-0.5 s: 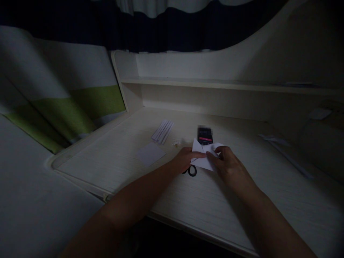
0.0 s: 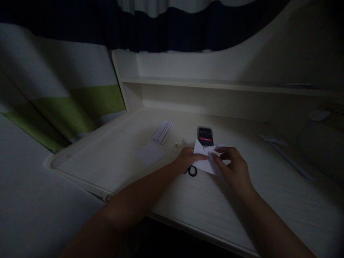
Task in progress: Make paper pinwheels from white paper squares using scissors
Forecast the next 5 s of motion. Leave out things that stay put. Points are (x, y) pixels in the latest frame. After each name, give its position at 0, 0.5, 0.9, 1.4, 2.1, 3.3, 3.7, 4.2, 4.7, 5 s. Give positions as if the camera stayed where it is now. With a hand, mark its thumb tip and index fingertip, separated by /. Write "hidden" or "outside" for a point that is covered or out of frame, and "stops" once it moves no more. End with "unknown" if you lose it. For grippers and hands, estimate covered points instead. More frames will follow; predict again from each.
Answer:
white paper pinwheel: (207, 158) (209, 162) (210, 164) (209, 164) (209, 165) (208, 165) (208, 167) (200, 146) (200, 145) (202, 148)
left hand: (209, 158)/(209, 155) (209, 161)/(208, 160) (211, 162)/(208, 160) (211, 162)/(207, 161) (211, 164)/(208, 163) (209, 163)/(207, 164) (209, 166)/(207, 164) (199, 144)/(198, 144) (199, 145)/(197, 141) (202, 146)/(201, 143)
right hand: (214, 155)/(215, 152) (213, 154)/(217, 154) (213, 155)/(218, 157) (212, 156)/(217, 157) (210, 158)/(217, 162) (210, 160)/(215, 164) (209, 161)/(213, 165) (228, 148)/(229, 148) (216, 152)/(214, 151) (214, 157)/(212, 151)

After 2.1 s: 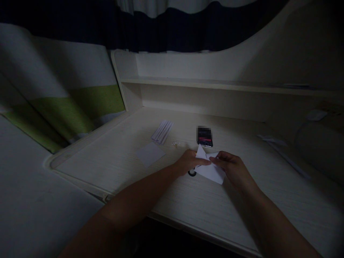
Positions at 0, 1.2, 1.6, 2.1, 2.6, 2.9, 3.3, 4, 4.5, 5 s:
white paper pinwheel: (209, 165) (208, 164) (208, 167) (200, 146) (199, 145) (201, 148) stops
left hand: (211, 164)/(208, 163) (209, 163)/(207, 163) (209, 166)/(207, 164) (199, 144)/(198, 144) (199, 144)/(196, 141) (202, 146)/(200, 143) (203, 148)/(203, 146) (204, 149)/(203, 149) stops
right hand: (209, 158)/(217, 162) (209, 160)/(215, 163) (208, 161)/(213, 164) (227, 147)/(229, 147) (215, 152)/(214, 151) (213, 156)/(211, 150) (209, 158)/(206, 149) stops

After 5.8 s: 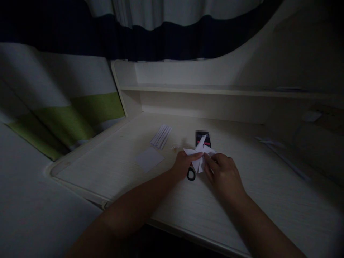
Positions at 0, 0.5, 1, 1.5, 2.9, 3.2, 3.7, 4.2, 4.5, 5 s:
white paper pinwheel: (202, 154) (200, 154) (204, 154) (206, 157) (202, 159) (203, 161) (202, 158) (195, 149) stops
left hand: (203, 155)/(204, 152) (201, 153)/(201, 153) (204, 154)/(203, 154) (207, 157)/(205, 159) (202, 160)/(194, 144) (203, 161)/(195, 145) (202, 158)/(193, 146) (192, 149)/(182, 142) stops
right hand: (206, 163)/(205, 155) (204, 164)/(202, 155) (209, 155)/(207, 157) (208, 157)/(210, 160) (204, 160)/(204, 158) (205, 161)/(205, 160) (209, 156)/(208, 157) (208, 157)/(209, 155) (208, 157)/(208, 156) (207, 160)/(207, 157)

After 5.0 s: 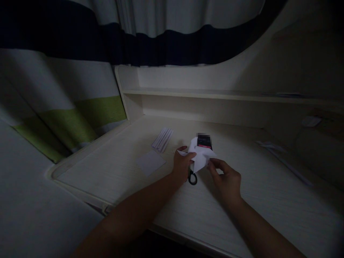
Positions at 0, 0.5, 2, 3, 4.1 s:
white paper pinwheel: (198, 155) (199, 155) (201, 157) (203, 159) (206, 165)
left hand: (196, 153)/(186, 147) (197, 154)/(188, 148) (201, 158)/(193, 149) (203, 161)/(196, 150) (207, 167)/(202, 152)

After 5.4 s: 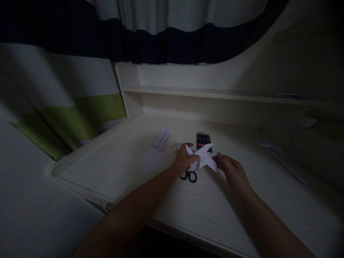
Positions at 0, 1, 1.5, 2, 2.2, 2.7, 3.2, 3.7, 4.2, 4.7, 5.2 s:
white paper pinwheel: (202, 157) (179, 145) (186, 147) (195, 149) (199, 150) (214, 167) (220, 178) (222, 182) (220, 185) (215, 184) (212, 180)
black-handled scissors: (188, 173) (188, 172) (198, 170) (217, 151) (217, 153) (225, 153) (219, 156) (224, 159) (225, 169) stops
left hand: (199, 159)/(193, 146) (178, 146)/(172, 139) unknown
right hand: (217, 155)/(212, 160) (194, 177)/(191, 173) (206, 178)/(207, 177) (225, 155)/(233, 162) (218, 159)/(227, 166) (221, 160)/(232, 155) (223, 160)/(232, 153) (225, 165)/(228, 157) (223, 176)/(220, 162) (230, 184)/(220, 171) (234, 180)/(217, 169)

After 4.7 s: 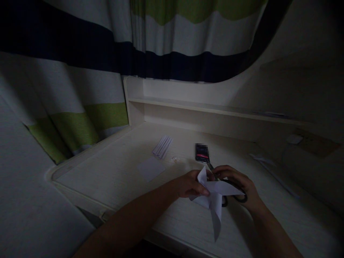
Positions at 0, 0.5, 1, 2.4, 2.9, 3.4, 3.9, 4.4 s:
white paper pinwheel: (213, 193) (211, 189) (209, 185) (203, 166) (201, 166) (202, 164) (200, 159) (202, 162)
black-handled scissors: (220, 180) (223, 179) (225, 184) hidden (235, 168) (208, 180) stops
left hand: (209, 196)/(211, 181) (206, 194)/(211, 178) (204, 189)/(208, 175) (200, 167)/(198, 162) (198, 165)/(194, 161) (199, 164)/(197, 160) (197, 160)/(193, 157) (199, 162)/(194, 160)
right hand: (227, 193)/(218, 181) (231, 189)/(216, 178) (225, 184)/(218, 178) unknown

